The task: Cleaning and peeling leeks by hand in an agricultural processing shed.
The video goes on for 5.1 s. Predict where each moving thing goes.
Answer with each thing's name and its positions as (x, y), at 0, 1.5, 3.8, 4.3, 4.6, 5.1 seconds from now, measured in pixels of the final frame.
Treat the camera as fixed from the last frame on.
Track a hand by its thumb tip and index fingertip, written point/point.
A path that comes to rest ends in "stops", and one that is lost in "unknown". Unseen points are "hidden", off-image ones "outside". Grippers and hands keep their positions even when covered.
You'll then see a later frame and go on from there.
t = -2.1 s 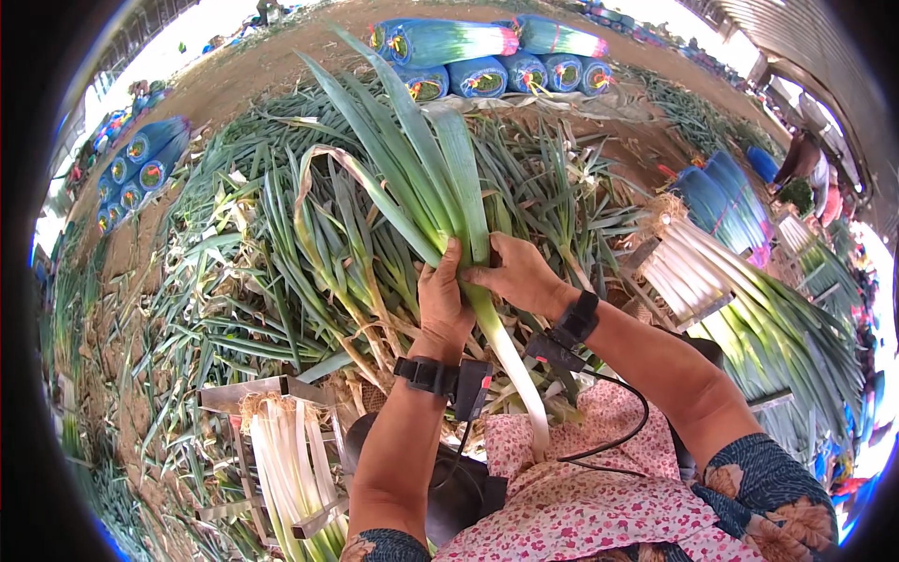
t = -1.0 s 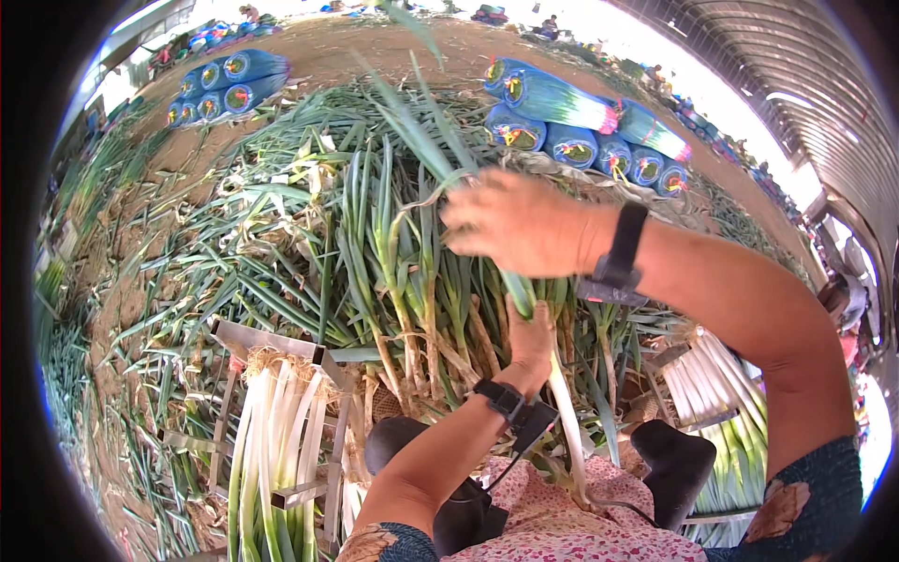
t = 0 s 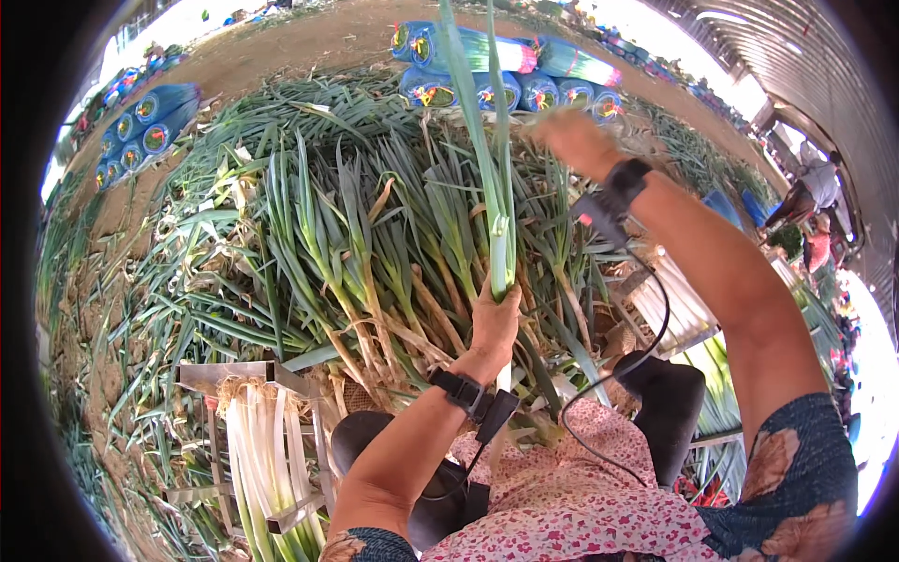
leek with slender white stem: (501, 260) (453, 248) (333, 193) (760, 369) (844, 463) hidden
left hand: (511, 280)/(503, 269) (445, 219)/(440, 214) (341, 193)/(345, 166) (746, 332)/(738, 313) (635, 305)/(621, 296) (486, 391)/(483, 395)
right hand: (541, 149)/(540, 147) (507, 318)/(507, 302) (599, 419)/(591, 388) (736, 392)/(747, 374) (840, 479)/(847, 483) (701, 322)/(694, 306)

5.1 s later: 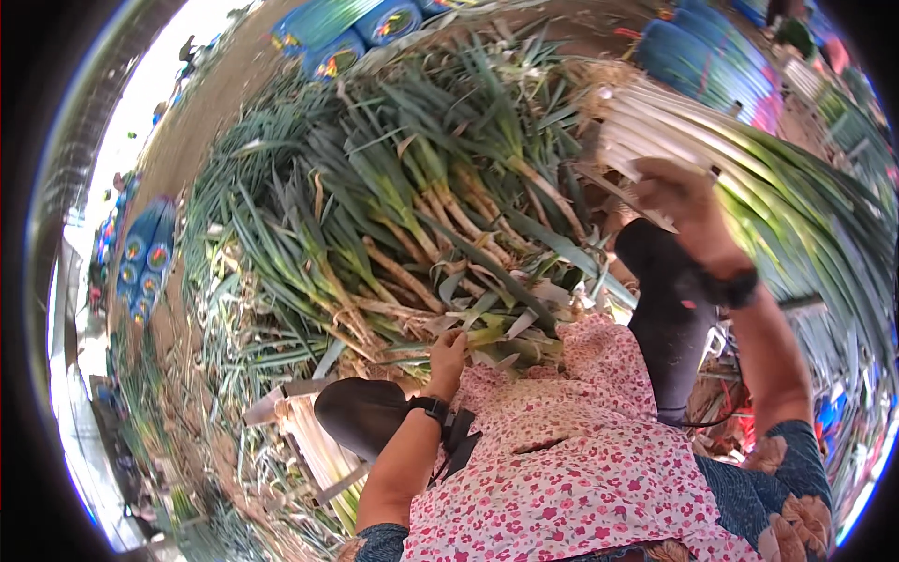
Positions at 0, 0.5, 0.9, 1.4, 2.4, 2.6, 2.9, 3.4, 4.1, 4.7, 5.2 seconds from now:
unpeeled leek with long tan stem: (524, 169) (524, 169) (524, 169) (525, 171) (356, 246) (376, 256) (380, 248) hidden hidden hidden hidden
bunch of unpeeled leeks: hidden hidden (466, 177) (466, 177) (466, 177) (466, 177) (464, 177) (441, 167) (365, 256) (388, 225) (388, 225)
thin unpeeled leek with yellowish stem: hidden hidden hidden hidden (519, 161) (519, 161) (519, 161) (519, 161) (519, 161) (520, 174) (469, 171)
large unpeeled leek with fanned leaves: hidden hidden hidden hidden hidden hidden (435, 201) (409, 190) (453, 162) (453, 162) (438, 180)
left hand: (461, 332)/(466, 334) (435, 301)/(432, 300) (457, 255)/(457, 255) (427, 280)/(432, 277) (390, 265)/(385, 261) (398, 283)/(386, 283) (426, 273)/(422, 271) (433, 196)/(437, 201) (361, 269)/(351, 264) (436, 238)/(420, 247) (445, 237)/(448, 244)
right hand: (647, 194)/(631, 170) (531, 183)/(525, 179) (567, 147)/(562, 148) (559, 213)/(569, 202) (491, 219)/(493, 220) (502, 233)/(516, 225) (489, 232)/(508, 222) (457, 238)/(463, 231) (505, 228)/(511, 229) (520, 241)/(527, 237) (464, 231)/(463, 235)

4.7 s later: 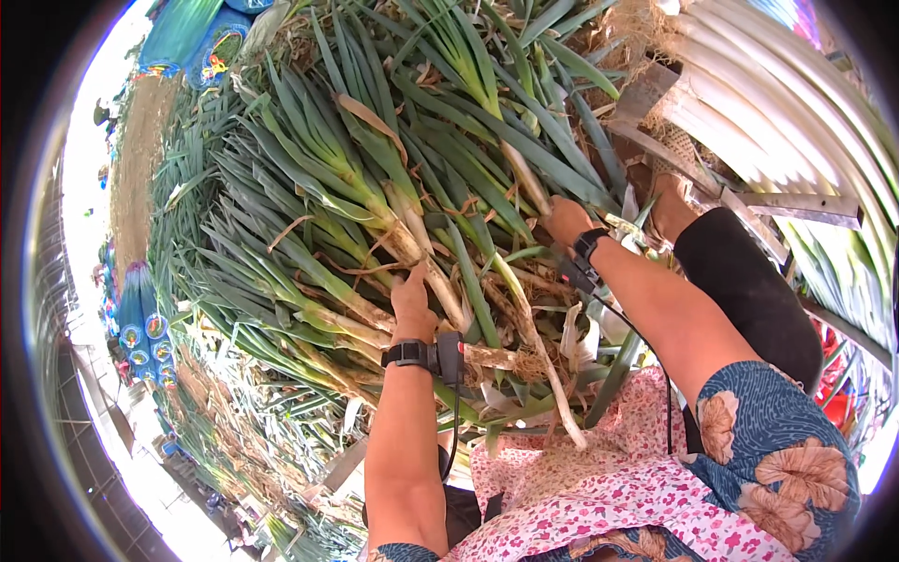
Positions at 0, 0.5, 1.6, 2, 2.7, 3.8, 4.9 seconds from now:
thin unpeeled leek with yellowish stem: (501, 138) (422, 163) (346, 258) (352, 276) (352, 276) (352, 276) hidden
large unpeeled leek with fanned leaves: (388, 225) (376, 231) (325, 311) (329, 315) (329, 315) (329, 315) hidden
thick leek with broad leaves and roots: hidden hidden hidden (410, 267) (399, 247) (316, 398) (320, 478)
left hand: (410, 276)/(395, 279) (422, 262)/(429, 262) (402, 344)/(353, 331) (399, 354)/(371, 337) (408, 345)/(377, 328) (379, 365)/(367, 339) (258, 522)/(251, 488)
right hand: (523, 230)/(531, 218) (444, 252)/(445, 246) (360, 333)/(366, 301) (433, 294)/(438, 272) (426, 302)/(436, 278) outside/(546, 473) (541, 488)/(515, 467)

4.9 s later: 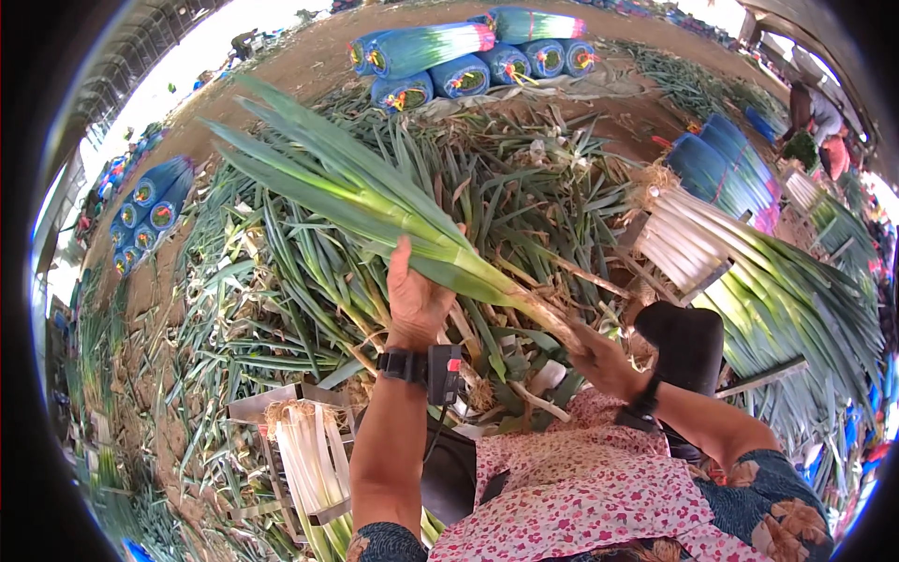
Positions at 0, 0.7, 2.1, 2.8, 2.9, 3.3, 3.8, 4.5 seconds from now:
thick leek with broad leaves and roots: (457, 267) (456, 279) (450, 303) (446, 272) (449, 272) (435, 275) (415, 289) (415, 292)
left hand: (404, 237)/(434, 220) (448, 269)/(452, 259) (466, 286)/(468, 285) (403, 255)/(427, 240) (404, 253)/(428, 237) (407, 259)/(422, 244) (395, 266)/(398, 268) (356, 277)/(394, 255)
right hand: (574, 362)/(570, 320) (507, 304)/(494, 302) (439, 311)/(432, 306) (501, 260)/(491, 217) (484, 292)/(472, 243) (445, 296)/(445, 270) (478, 358)/(478, 345) (472, 237)/(463, 225)

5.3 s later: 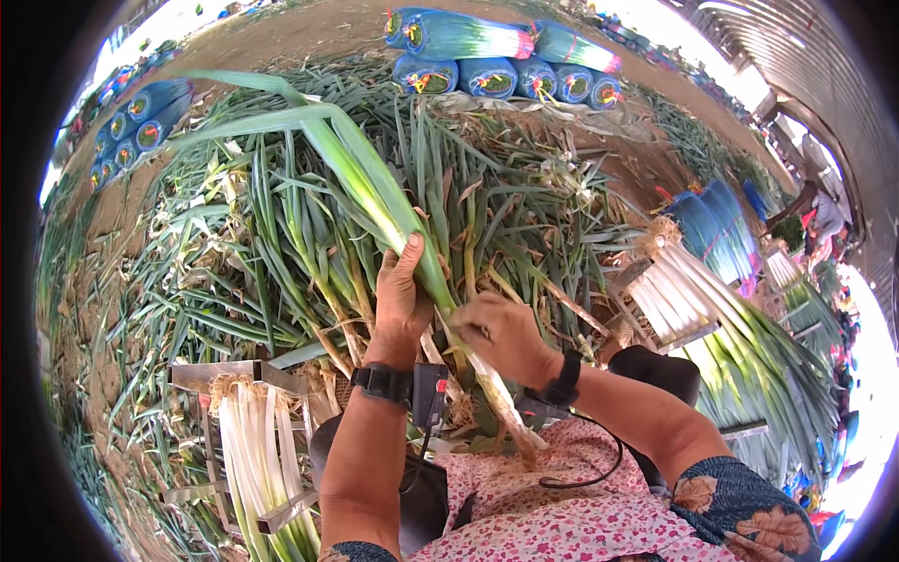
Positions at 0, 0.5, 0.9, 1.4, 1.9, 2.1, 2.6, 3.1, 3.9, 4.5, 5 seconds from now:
thick leek with broad leaves and roots: (426, 267) (429, 272) (423, 288) (449, 280) (371, 277) (328, 272) (403, 253) (418, 272) (384, 284) (387, 291) (408, 274)
left hand: (412, 241)/(418, 237) (420, 240)/(409, 232) (419, 256)/(399, 247) (452, 243)/(448, 241) (372, 241)/(366, 244) (321, 230)/(325, 234) (376, 236)/(408, 240) (413, 235)/(406, 243) (380, 252)/(361, 249) (368, 253)/(358, 256) (404, 248)/(410, 245)
right hand: (459, 337)/(456, 322) (467, 333)/(469, 307) (456, 344)/(463, 328) (491, 320)/(487, 319) (574, 436)/(580, 434) (605, 432)/(608, 420) (484, 352)/(487, 337) (477, 374)/(483, 364) (590, 407)/(586, 413) (556, 415)/(558, 376) (495, 376)/(476, 378)

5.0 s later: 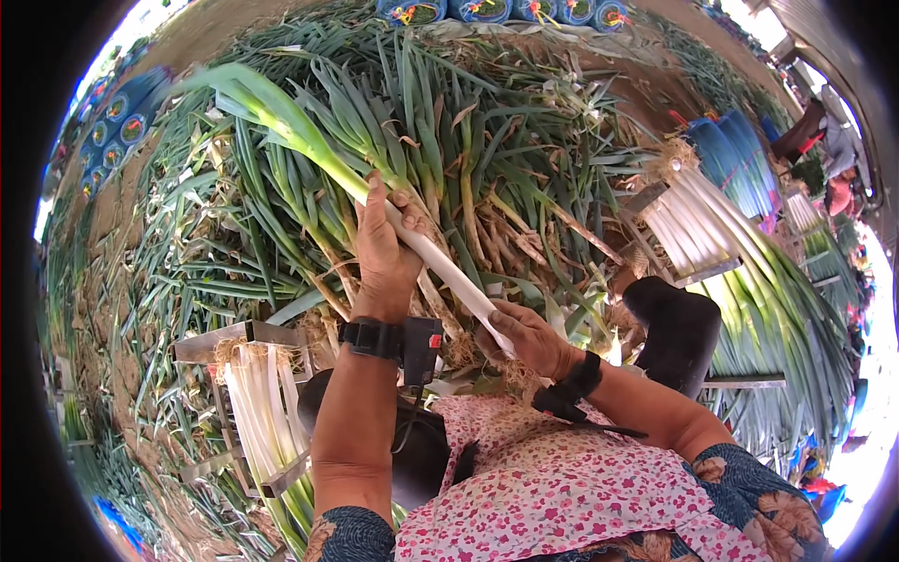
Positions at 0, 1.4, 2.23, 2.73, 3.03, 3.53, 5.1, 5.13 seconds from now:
thick leek with broad leaves and roots: (382, 208) (373, 194) (341, 184) (346, 180) (346, 179) (360, 174) (334, 169) (333, 169)
left hand: (375, 180)/(384, 176) (390, 182)/(381, 178) (374, 213)/(361, 194) (376, 202)/(358, 184) (382, 209)/(361, 182) (374, 181)/(365, 171) (325, 168)/(338, 148) (325, 169)/(338, 148)
right hand: (488, 316)/(469, 318) (457, 296)/(467, 281) (435, 279)/(441, 270) (437, 286)/(449, 275) (438, 282)/(448, 273) (467, 263)/(467, 261) (475, 331)/(473, 325) (475, 331)/(472, 324)

